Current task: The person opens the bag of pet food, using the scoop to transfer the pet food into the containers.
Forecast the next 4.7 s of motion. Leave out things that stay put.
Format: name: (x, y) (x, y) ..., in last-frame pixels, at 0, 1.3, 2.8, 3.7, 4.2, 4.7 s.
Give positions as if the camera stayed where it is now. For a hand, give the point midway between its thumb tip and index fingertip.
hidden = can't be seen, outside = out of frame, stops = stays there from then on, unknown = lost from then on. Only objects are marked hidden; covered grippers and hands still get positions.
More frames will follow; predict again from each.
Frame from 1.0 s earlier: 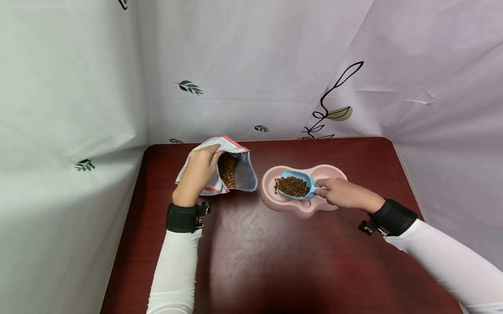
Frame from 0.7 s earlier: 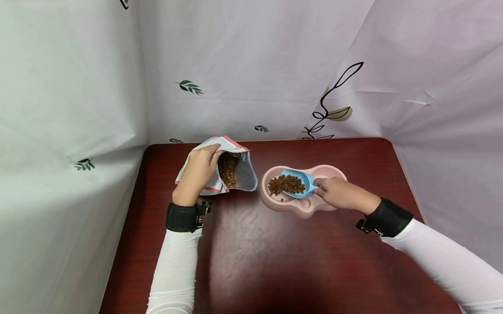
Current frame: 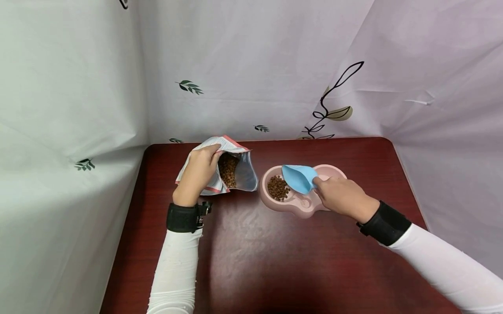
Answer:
blue plastic scoop: (301, 179) (273, 184) (251, 188) stops
left hand: (222, 148) (232, 157) (242, 169) stops
right hand: (319, 190) (300, 198) (261, 197) (251, 194) (251, 196) (264, 195)

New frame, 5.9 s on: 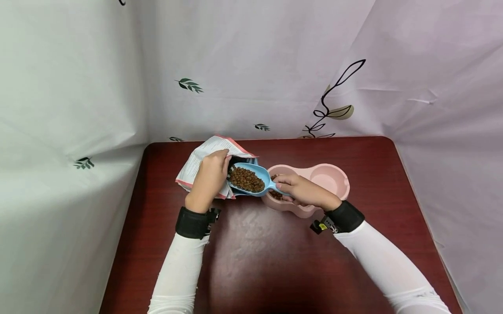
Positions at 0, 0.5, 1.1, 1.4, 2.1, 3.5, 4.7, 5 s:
blue plastic scoop: (251, 180) (258, 173) (300, 169) (327, 176) (348, 187) (346, 181) (368, 171) (363, 177)
left hand: (230, 153) (219, 144) (205, 134) (207, 135) stops
right hand: (275, 189) (281, 186) (324, 189) (351, 195) (371, 198) (367, 190) (381, 187) (376, 192)

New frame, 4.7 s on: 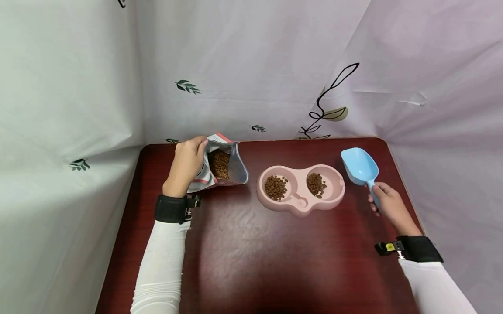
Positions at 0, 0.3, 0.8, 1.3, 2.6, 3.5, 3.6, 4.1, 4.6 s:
red and white pet food bag: (215, 164) (216, 164) (215, 164) (216, 163) (221, 177) (219, 178) (219, 177) (220, 177) (225, 180)
blue plastic scoop: (362, 171) (358, 177) (361, 179) (366, 181) stops
left hand: (207, 138) (207, 139) (208, 139) (207, 139) (221, 153) (214, 198) (215, 195) (208, 188) (196, 176)
right hand: (375, 187) (370, 192) (363, 197) (367, 199) (289, 173) (242, 168) (243, 167) (242, 164) (245, 170)

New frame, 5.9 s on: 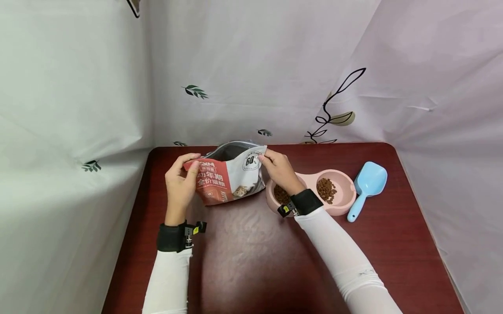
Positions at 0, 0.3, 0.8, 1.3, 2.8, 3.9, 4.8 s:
red and white pet food bag: (228, 175) (232, 177) (242, 180) stops
pink double pet bowl: (311, 194) (311, 194) (321, 195) stops
left hand: (199, 157) (212, 163) (224, 166) (228, 162) (226, 157) stops
right hand: (259, 156) (261, 159) (274, 165) (280, 167) (230, 155) (246, 152) (275, 153)

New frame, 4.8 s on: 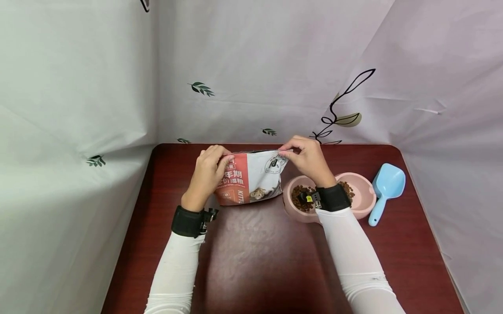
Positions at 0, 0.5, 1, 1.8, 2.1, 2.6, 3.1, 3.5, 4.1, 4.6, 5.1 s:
left hand: (233, 156) (233, 156) (234, 155) (233, 154) (233, 155) (233, 156) (233, 156) (238, 157) (244, 157) stops
right hand: (281, 152) (279, 150) (270, 149) (267, 151) (263, 154) (261, 155) (256, 155) (250, 157) (250, 158) (249, 159) (256, 159)

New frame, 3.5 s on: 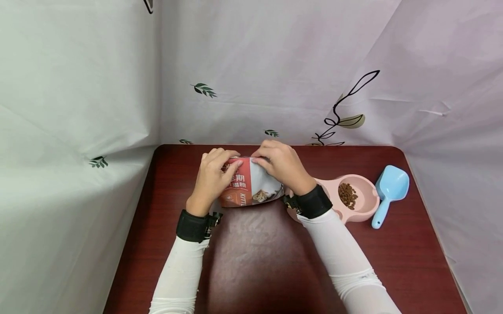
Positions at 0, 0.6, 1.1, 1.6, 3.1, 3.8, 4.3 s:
left hand: (241, 159) (247, 159) (246, 160) (245, 160) (242, 167) (244, 166) (246, 168)
right hand: (253, 159) (253, 159) (252, 161) (259, 161) (280, 165) (254, 166) (253, 168)

